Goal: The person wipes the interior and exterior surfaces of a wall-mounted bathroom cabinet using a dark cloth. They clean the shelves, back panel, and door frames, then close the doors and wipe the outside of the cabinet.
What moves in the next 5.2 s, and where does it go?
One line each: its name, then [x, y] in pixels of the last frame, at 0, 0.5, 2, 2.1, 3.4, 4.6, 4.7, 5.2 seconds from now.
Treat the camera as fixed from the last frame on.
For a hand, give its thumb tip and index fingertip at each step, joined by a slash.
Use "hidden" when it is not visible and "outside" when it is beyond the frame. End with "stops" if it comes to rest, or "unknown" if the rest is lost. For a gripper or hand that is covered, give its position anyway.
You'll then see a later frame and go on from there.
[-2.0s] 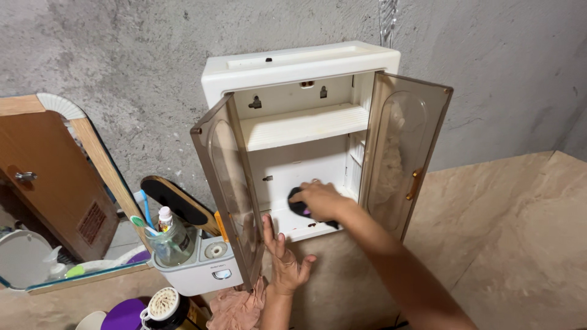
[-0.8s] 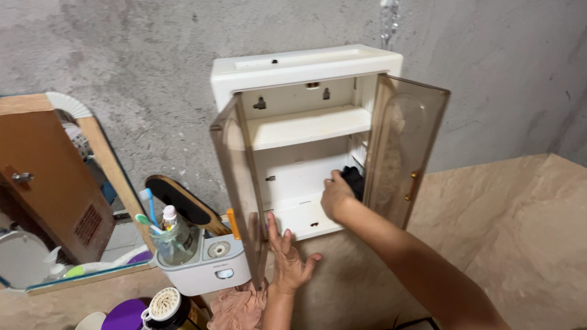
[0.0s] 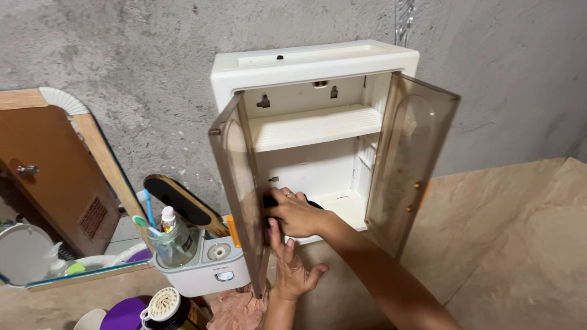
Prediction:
dark cleaning cloth: [286, 204] [316, 202] [282, 214] [280, 215] [301, 201] [284, 207] [283, 190] [276, 198]
left hand: [329, 267]/[289, 239] [315, 245]/[308, 222] [323, 238]/[309, 216] [323, 239]/[308, 217] [323, 244]/[305, 220] stops
right hand: [282, 227]/[272, 220] [317, 210]/[302, 199] [288, 211]/[272, 214] [288, 211]/[273, 215] [298, 204]/[289, 205] [288, 208]/[270, 201] [287, 184]/[269, 171] [264, 179]/[246, 166]

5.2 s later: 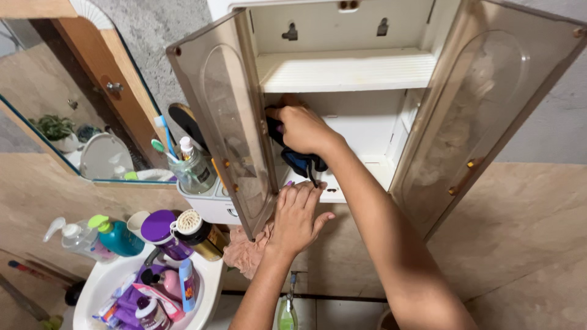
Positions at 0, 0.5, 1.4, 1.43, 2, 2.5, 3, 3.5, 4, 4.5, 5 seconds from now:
dark cleaning cloth: [293, 154] [319, 158] [287, 137] [287, 137] [291, 154] [281, 133] [284, 163] [292, 178] [292, 137] [292, 103] [320, 160]
right hand: [283, 130]/[268, 113] [310, 139]/[288, 132] [289, 151]/[276, 143] [288, 150]/[278, 143] [289, 163]/[274, 162] [289, 116]/[287, 105] [286, 146]/[282, 131] [281, 156]/[286, 161] [311, 122]/[315, 107] [297, 121]/[294, 111] [299, 163]/[289, 156]

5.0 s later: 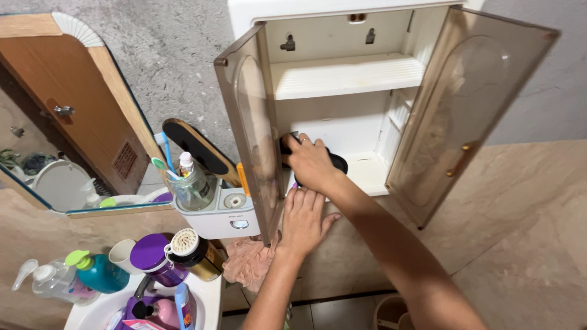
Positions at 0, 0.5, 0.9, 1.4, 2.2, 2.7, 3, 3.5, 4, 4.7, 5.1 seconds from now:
dark cleaning cloth: [316, 159] [307, 180] [308, 188] [329, 180] [385, 142] [333, 187] [321, 141] [309, 154] [352, 122] [331, 164] [339, 170]
left hand: [339, 214]/[322, 189] [338, 220]/[324, 189] [326, 229]/[331, 219] [323, 226]/[323, 224] [326, 226]/[325, 225] [341, 188]/[312, 158] [317, 163]/[323, 136] [305, 161]/[304, 161] [341, 140]/[355, 119] [367, 153]/[365, 152] [368, 168]/[375, 172]
right hand: [298, 164]/[286, 159] [298, 173]/[295, 169] [303, 189]/[285, 196] [345, 180]/[315, 191] [349, 170]/[352, 160] [336, 169]/[339, 157] [354, 201]/[365, 179] [355, 210]/[369, 182] [377, 184]/[381, 170] [377, 191]/[378, 181] [384, 188]/[382, 183]

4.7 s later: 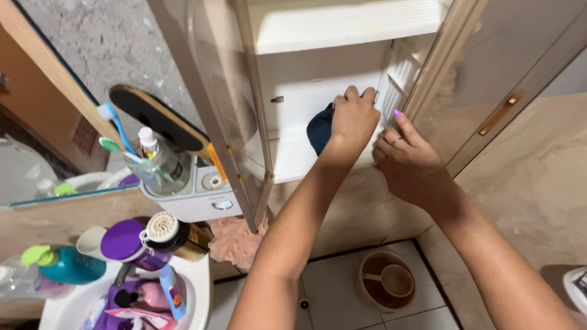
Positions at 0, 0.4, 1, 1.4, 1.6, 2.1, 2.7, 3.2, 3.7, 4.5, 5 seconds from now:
dark cleaning cloth: [322, 129] [333, 138] [375, 52] [336, 103] [325, 108] [339, 66] [309, 105] [404, 70] [404, 82] [398, 88] [401, 79]
left hand: [364, 115]/[362, 114] [367, 135]/[374, 138] [369, 64]/[386, 38] [363, 102]/[368, 90] [361, 104]/[363, 97] [340, 87]/[349, 74] [304, 78]/[302, 68] [389, 82]/[423, 47] [384, 84]/[425, 49] [380, 105]/[409, 63] [380, 95]/[407, 51]

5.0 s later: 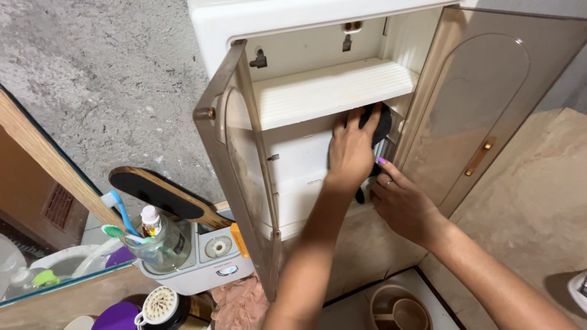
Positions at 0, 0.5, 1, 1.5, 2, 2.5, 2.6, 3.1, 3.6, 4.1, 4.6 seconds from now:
dark cleaning cloth: [378, 128] [370, 136] [382, 154] [364, 153] [397, 56] [375, 106] [373, 106] [310, 132] [355, 76] [356, 91] [309, 96]
left hand: [363, 144]/[378, 106] [360, 128]/[365, 105] [369, 161]/[389, 128] [352, 167]/[347, 116] [375, 109]/[404, 50] [416, 57]/[411, 38] [413, 61]/[400, 40] [301, 43]/[287, 38] [380, 35]/[382, 18] [404, 65]/[395, 53] [359, 60]/[359, 48]
right hand: [381, 202]/[383, 197] [386, 202]/[392, 203] [389, 211]/[387, 200] [370, 178]/[362, 114] [409, 139]/[412, 70] [420, 127]/[421, 117] [422, 126]/[424, 110] [424, 129]/[429, 120] [419, 142]/[428, 113] [416, 152]/[428, 122] [422, 150]/[437, 125]

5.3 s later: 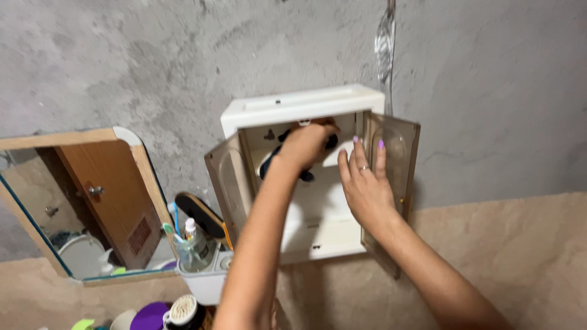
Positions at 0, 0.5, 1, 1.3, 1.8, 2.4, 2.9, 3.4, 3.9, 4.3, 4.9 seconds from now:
dark cleaning cloth: [295, 154] [306, 157] [285, 173] [260, 161] [258, 142] [255, 160] [259, 154] [350, 145] [348, 155] [341, 157] [329, 143]
left hand: [329, 143]/[336, 130] [343, 142]/[348, 132] [280, 137]/[275, 132] [279, 141]/[267, 121] [303, 141]/[301, 133] [274, 144]/[272, 125] [302, 126]/[299, 124] [338, 111]/[337, 112] [370, 121]/[368, 110] [357, 128]/[357, 136] [300, 163]/[298, 152]
right hand: [352, 183]/[345, 150] [356, 182]/[352, 152] [360, 183]/[354, 152] [358, 183]/[354, 152] [354, 177]/[355, 153] [357, 180]/[355, 152] [356, 182]/[355, 156] [352, 184]/[352, 165] [352, 186]/[351, 163] [349, 181]/[349, 158] [309, 142]/[329, 138]

